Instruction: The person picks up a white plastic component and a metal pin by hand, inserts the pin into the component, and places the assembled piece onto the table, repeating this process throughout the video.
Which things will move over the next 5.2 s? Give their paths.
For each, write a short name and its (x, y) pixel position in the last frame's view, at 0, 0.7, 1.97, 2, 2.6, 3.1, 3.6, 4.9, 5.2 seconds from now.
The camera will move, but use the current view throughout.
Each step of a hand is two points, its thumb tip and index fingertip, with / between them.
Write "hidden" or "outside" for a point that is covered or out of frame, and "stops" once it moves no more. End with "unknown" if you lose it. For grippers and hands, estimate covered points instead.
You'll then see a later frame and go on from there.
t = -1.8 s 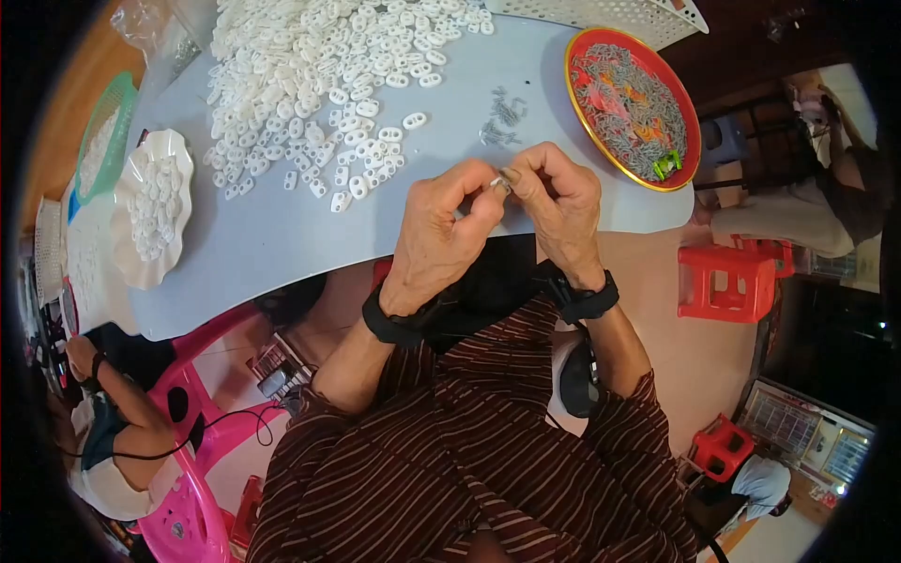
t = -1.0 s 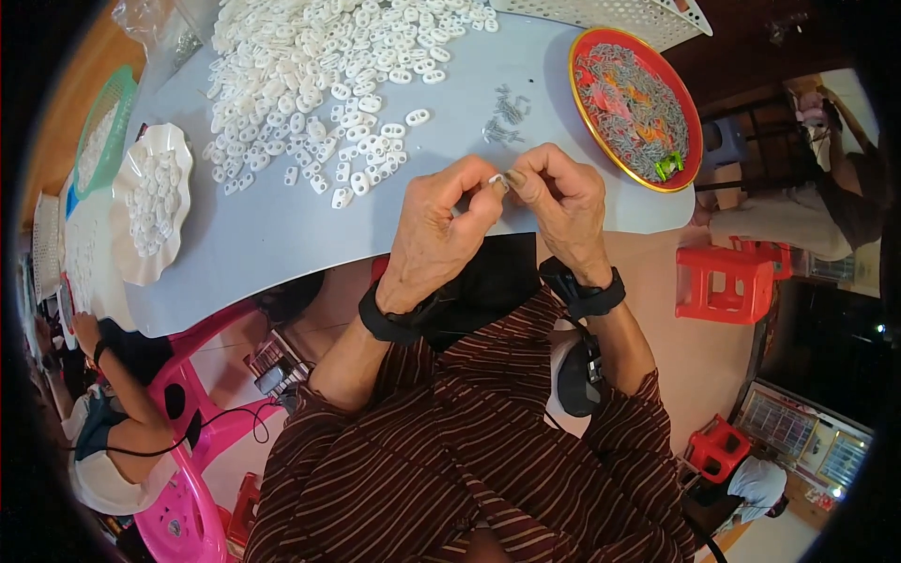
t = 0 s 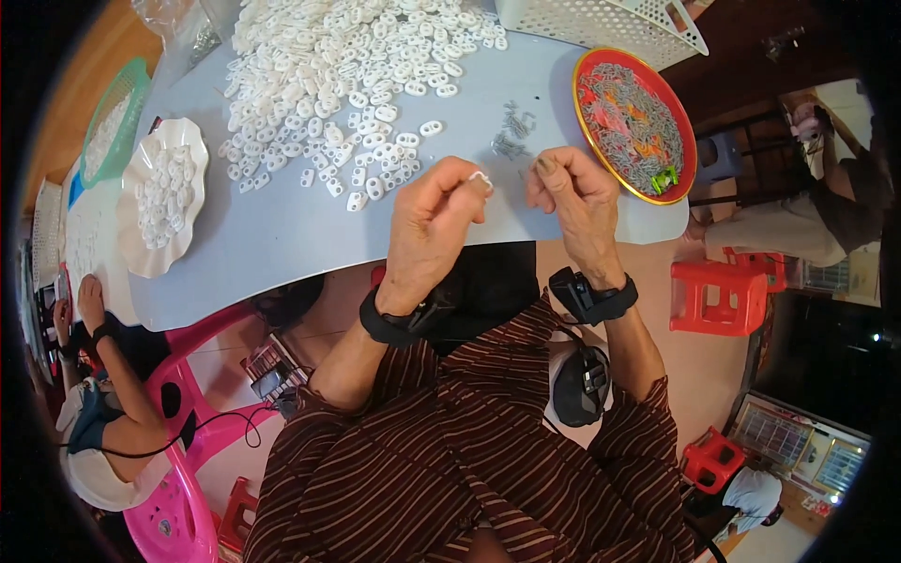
white oval plastic component: (480, 180) (467, 187) (495, 196) (495, 196) (496, 198) (501, 203) (496, 201) stops
left hand: (482, 185)/(486, 193) (465, 189)/(469, 195) (494, 201)/(490, 208) (494, 202)/(490, 208) (495, 204)/(491, 203) (494, 212)/(491, 213) (492, 204)/(496, 217) stops
right hand: (541, 163)/(530, 175) (525, 175)/(528, 168) (511, 188)/(510, 172) (511, 188)/(510, 172) (509, 189)/(516, 173) (511, 193)/(506, 185) (520, 182)/(507, 182) (519, 178)/(508, 188) (508, 187)/(506, 197)

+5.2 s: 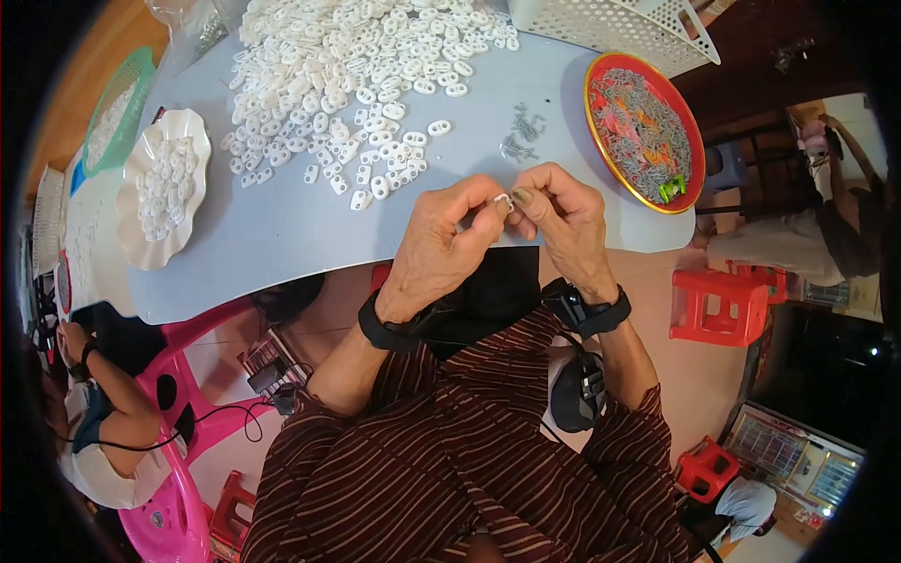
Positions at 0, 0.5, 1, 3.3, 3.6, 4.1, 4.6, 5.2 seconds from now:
white oval plastic component: hidden hidden hidden (497, 173) (508, 183) (515, 185) (514, 192) (515, 196)
left hand: (500, 205)/(498, 216) (505, 200)/(507, 207) (497, 198)/(501, 197) (489, 170)/(489, 186) (497, 182)/(491, 195) (502, 177)/(500, 201) (501, 179)/(498, 204) (503, 186)/(492, 210)
right hand: (516, 190)/(514, 200) (528, 185)/(518, 191) (512, 186)/(509, 181) (511, 196)/(511, 172) (513, 196)/(510, 171) (511, 201)/(513, 170) (499, 210)/(511, 176) (495, 212)/(514, 185)

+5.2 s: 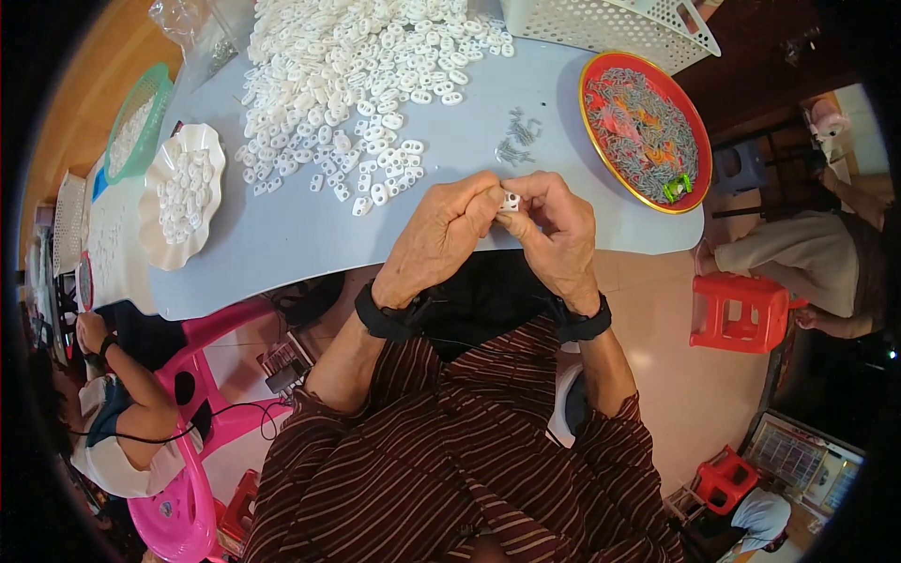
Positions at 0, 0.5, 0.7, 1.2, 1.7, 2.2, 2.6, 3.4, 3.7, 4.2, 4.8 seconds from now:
white oval plastic component: hidden hidden hidden hidden hidden hidden hidden hidden hidden (426, 144) (462, 158)
left hand: (496, 190)/(488, 214) (494, 193)/(485, 215) (496, 197)/(486, 219) (497, 191)/(498, 211) (500, 198)/(499, 211) (485, 213)/(488, 229) (480, 231)/(479, 235) (481, 232)/(479, 235) (485, 231)/(484, 232) (484, 231)/(484, 230) (441, 182)/(451, 188)
right hand: (491, 216)/(509, 189) (491, 216)/(509, 196) (493, 218)/(513, 198) (492, 217)/(506, 194) (514, 199)/(512, 184) (641, 20)/(631, 14) (459, 86)/(448, 75) (460, 143)/(464, 138) (434, 133)/(427, 124) (441, 142)/(446, 135) (473, 163)/(470, 169)

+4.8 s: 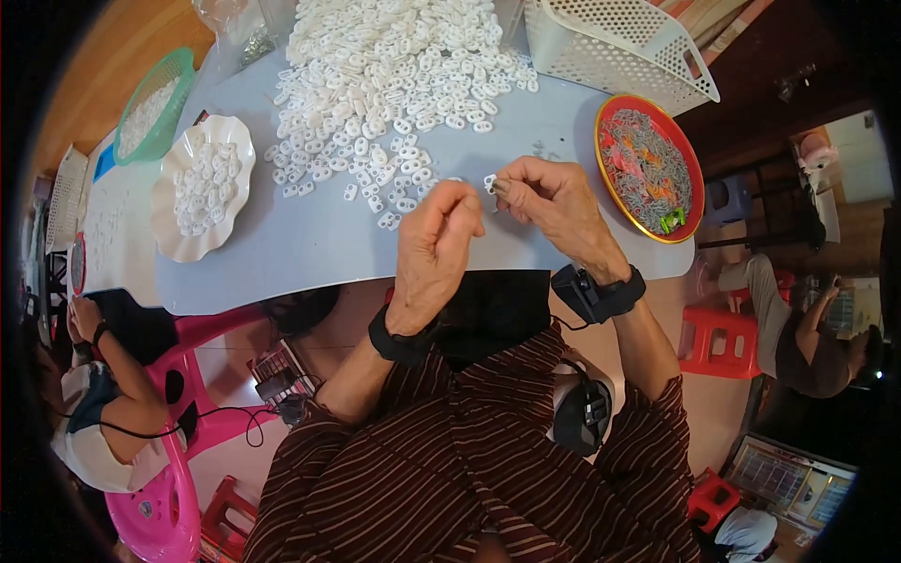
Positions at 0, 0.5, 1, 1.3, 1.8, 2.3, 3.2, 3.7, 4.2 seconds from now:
white oval plastic component: (490, 183) (491, 205) (494, 212) (497, 211) (506, 219) (511, 226) (528, 218) stops
left hand: (472, 203)/(480, 210) (487, 200)/(492, 214) (490, 213)/(497, 222) (494, 217)/(499, 222) (505, 220)/(504, 231) (509, 228)/(509, 236) (522, 217)/(522, 228) (524, 219)/(522, 229) (523, 228)/(520, 229)
right hand: (500, 188)/(495, 193) (501, 218)/(501, 201) (506, 214)/(501, 209) (511, 211)/(507, 211) (561, 194)/(561, 192) (559, 156)/(566, 158) (543, 215)/(542, 205) (538, 221)/(542, 203) (540, 220)/(537, 214)

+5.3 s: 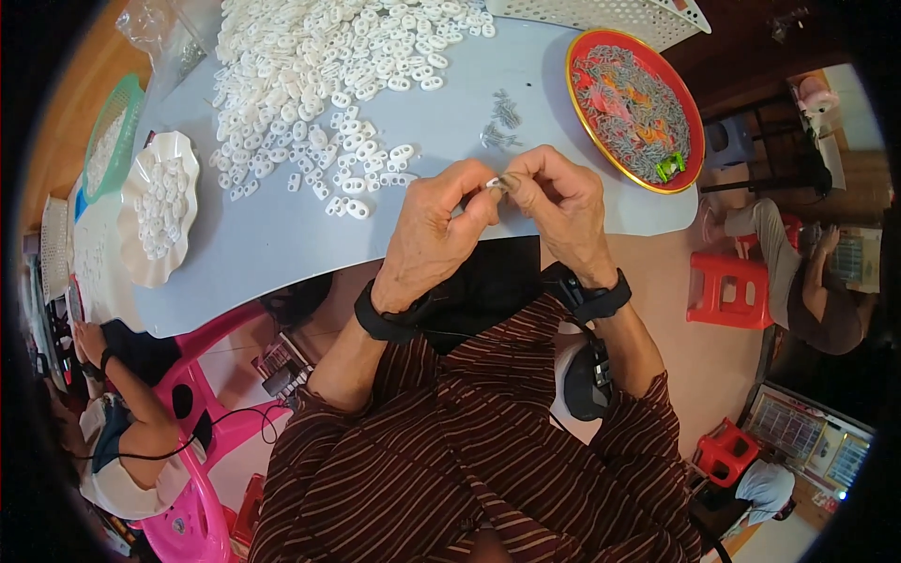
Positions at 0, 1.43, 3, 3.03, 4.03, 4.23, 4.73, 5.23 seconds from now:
white oval plastic component: (496, 183) (513, 178) (498, 165) (497, 166) (507, 176) (505, 176) (505, 176) (503, 184)
white oval plastic component: hidden hidden (475, 149) (474, 151) (492, 156) (491, 158) (502, 164) (502, 173)
left hand: (492, 195)/(492, 197) (358, 208)/(359, 186) (471, 156)/(477, 146) (470, 155)/(476, 146) (480, 157)/(491, 176) (482, 158)/(489, 176) (492, 164)/(496, 178) (487, 168)/(489, 185)
right hand: (506, 180)/(508, 181) (516, 175)/(513, 173) (507, 170)/(499, 159) (507, 170)/(500, 159) (512, 175)/(511, 154) (508, 177)/(510, 155) (509, 175)/(506, 151) (501, 196)/(501, 155)

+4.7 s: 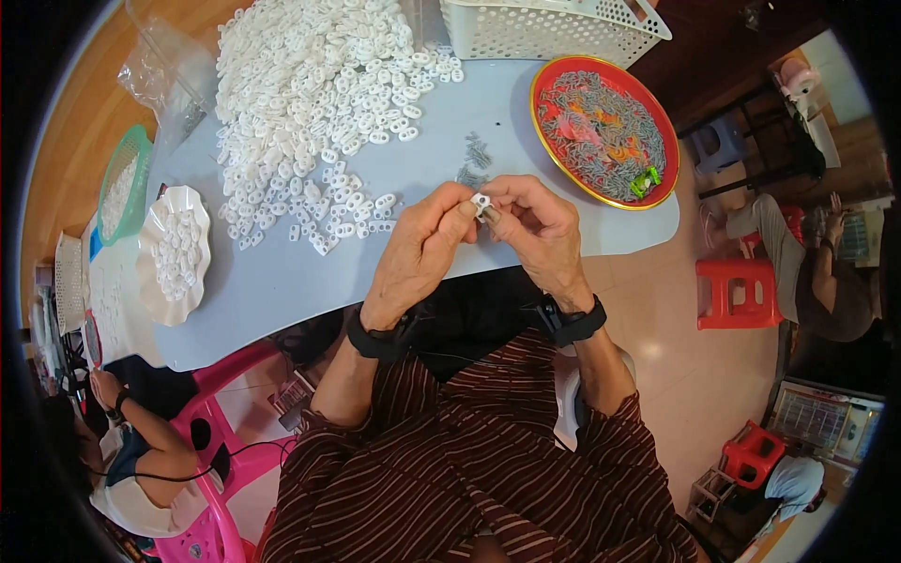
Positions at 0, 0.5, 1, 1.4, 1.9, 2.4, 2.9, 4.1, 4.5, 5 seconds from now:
white oval plastic component: (480, 203) (482, 212) (481, 214) (484, 220) (484, 222) (484, 226) (485, 223) hidden hidden hidden
left hand: (470, 204)/(476, 216) (465, 209)/(471, 223) (468, 209)/(471, 224) (472, 212)/(464, 233) (470, 212)/(461, 233) (471, 217)/(463, 237) (471, 215)/(466, 238) (470, 236)/(472, 239) stops
right hand: (488, 213)/(484, 190) (482, 233)/(479, 194) (473, 236)/(477, 201) (472, 239)/(481, 207) (470, 238)/(482, 213) (469, 241)/(486, 219) (473, 238)/(485, 221) outside/(553, 9) (443, 104)/(434, 95) (482, 120)/(480, 112)

